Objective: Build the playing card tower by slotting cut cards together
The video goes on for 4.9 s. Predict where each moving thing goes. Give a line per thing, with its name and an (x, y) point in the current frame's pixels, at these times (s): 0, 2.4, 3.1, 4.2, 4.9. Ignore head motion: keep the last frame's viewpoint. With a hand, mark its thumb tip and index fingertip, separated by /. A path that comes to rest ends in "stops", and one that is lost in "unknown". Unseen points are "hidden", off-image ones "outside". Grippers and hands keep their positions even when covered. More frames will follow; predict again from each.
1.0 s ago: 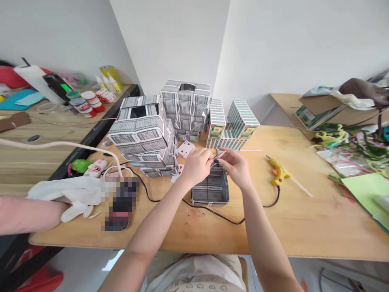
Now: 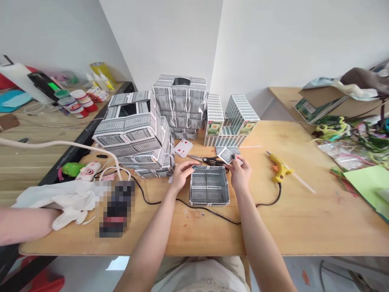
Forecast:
folded red-faced playing card: (226, 155) (230, 163) stops
strip of slotted cards: (227, 150) (227, 150) (227, 150) (227, 152) (235, 154)
left hand: (195, 169)/(199, 165) (184, 171)/(188, 167) (196, 171)/(203, 153) (194, 170)/(196, 159) (196, 167)/(199, 160)
right hand: (235, 158)/(235, 158) (262, 249)/(252, 233) (234, 162)/(234, 158) (234, 154)/(238, 152) (242, 160)/(247, 155)

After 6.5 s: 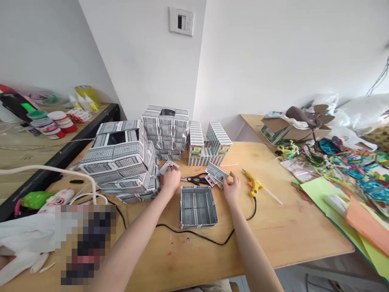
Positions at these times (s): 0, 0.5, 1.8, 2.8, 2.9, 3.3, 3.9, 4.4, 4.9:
folded gray-backed playing card: (168, 167) (169, 168) (187, 173) (186, 176) (187, 174) (192, 170) (201, 165) (196, 168) (192, 171)
left hand: (175, 174)/(177, 171) (177, 173)/(176, 175) (181, 172)/(181, 165) (183, 185)/(186, 165) (183, 184)/(186, 165) (186, 175)/(190, 163) (195, 176)/(200, 174) (193, 173)/(193, 164) (191, 171)/(192, 167)
right hand: (226, 180)/(230, 174) (230, 178)/(235, 174) (199, 174)/(192, 163) (193, 186)/(191, 168) (193, 185)/(192, 167) (199, 176)/(196, 160) (196, 173)/(199, 159) (200, 168)/(199, 165) (198, 170)/(196, 168)

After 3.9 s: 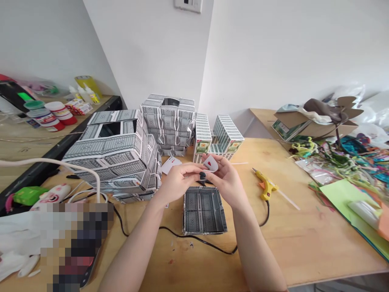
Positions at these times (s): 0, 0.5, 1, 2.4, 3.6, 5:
folded gray-backed playing card: (210, 164) (203, 167) (198, 170) (195, 172) (196, 175) (198, 173)
left hand: (201, 176)/(207, 174) (199, 172)/(199, 161) (197, 169)/(198, 165) (194, 170)/(195, 168) (195, 169)/(196, 166) (193, 162)/(192, 171)
right hand: (204, 173)/(206, 156) (208, 167)/(206, 163) (205, 169)/(202, 166) (201, 173)/(198, 174) (202, 170)/(197, 168) (205, 167)/(203, 170)

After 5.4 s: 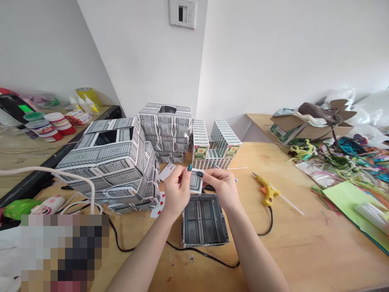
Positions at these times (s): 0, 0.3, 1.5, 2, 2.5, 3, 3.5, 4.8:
folded gray-backed playing card: (196, 181) (200, 176) (203, 174) (201, 173) (197, 181) (199, 174) (198, 176) (234, 199)
left hand: (189, 170)/(188, 181) (193, 170)/(191, 182) (199, 175)/(196, 190) (197, 173)/(194, 189) (193, 172)/(186, 185) (198, 175)/(193, 189) (201, 181)/(201, 169) (178, 178)/(178, 175)
right hand: (202, 174)/(200, 178) (206, 171)/(203, 172) (210, 168)/(209, 175) (208, 169)/(207, 174) (202, 174)/(201, 178) (206, 170)/(204, 171) (205, 171)/(205, 175) (234, 186)/(233, 187)

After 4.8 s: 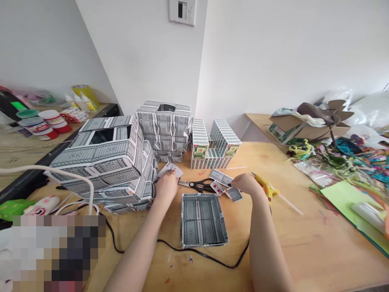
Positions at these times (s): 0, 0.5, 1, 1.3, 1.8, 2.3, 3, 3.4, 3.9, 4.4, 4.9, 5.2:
strip of slotted cards: (221, 178) (219, 177) (214, 170) (201, 174) (199, 174) (189, 170) (198, 172) (202, 174) (209, 168) (209, 166) (211, 165) (214, 162)
ace of hearts card: (168, 170) (168, 169) (167, 173) (167, 173) (167, 173) (167, 173) (167, 173) (167, 173) (168, 170) (170, 170) (187, 169) (188, 172)
small folded card end piece: hidden hidden hidden (213, 178) (212, 178) (222, 175) hidden hidden (219, 185) stops
left hand: (176, 178)/(177, 174) (173, 178)/(176, 175) (194, 179)/(193, 164) (198, 184)/(197, 162) (194, 176)/(190, 162) (186, 173)/(184, 163) (192, 174)/(192, 169) (193, 178)/(195, 175) (181, 178)/(180, 168) (180, 180)/(178, 179) (186, 174)/(187, 170) (190, 176)/(192, 169)
right hand: (233, 186)/(232, 187) (223, 183)/(223, 175) (218, 181)/(217, 166) (207, 186)/(205, 168) (205, 187)/(205, 169) (217, 183)/(217, 168) (204, 174)/(205, 170) (204, 174)/(209, 174) (211, 171)/(215, 168) (214, 169)/(214, 170) (214, 165)/(215, 162) (217, 162)/(218, 164)

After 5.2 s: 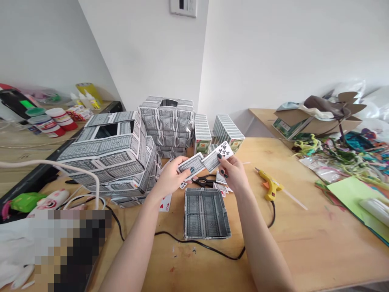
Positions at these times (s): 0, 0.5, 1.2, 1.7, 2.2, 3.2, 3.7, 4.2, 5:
strip of slotted cards: (217, 157) (218, 164) (210, 177) (207, 188) (202, 206) (191, 203) (190, 205) (190, 202) (201, 162)
ace of hearts card: (191, 166) (187, 160) (180, 159) (180, 163) (180, 167) (180, 174) (178, 176) (179, 176) (184, 166)
left hand: (193, 170)/(194, 163) (182, 164)/(188, 162) (181, 162)/(178, 149) (180, 166)/(177, 152) (182, 168)/(180, 153) (179, 171)/(180, 161) (175, 174)/(182, 163) (176, 175)/(181, 162) (183, 163)/(185, 156)
right hand: (220, 156)/(221, 158) (241, 148)/(221, 155) (211, 174)/(209, 166) (211, 182)/(201, 171) (202, 187)/(202, 183) (197, 190)/(192, 185) (196, 193)/(190, 187) (198, 188)/(194, 183) (211, 162)/(211, 156)

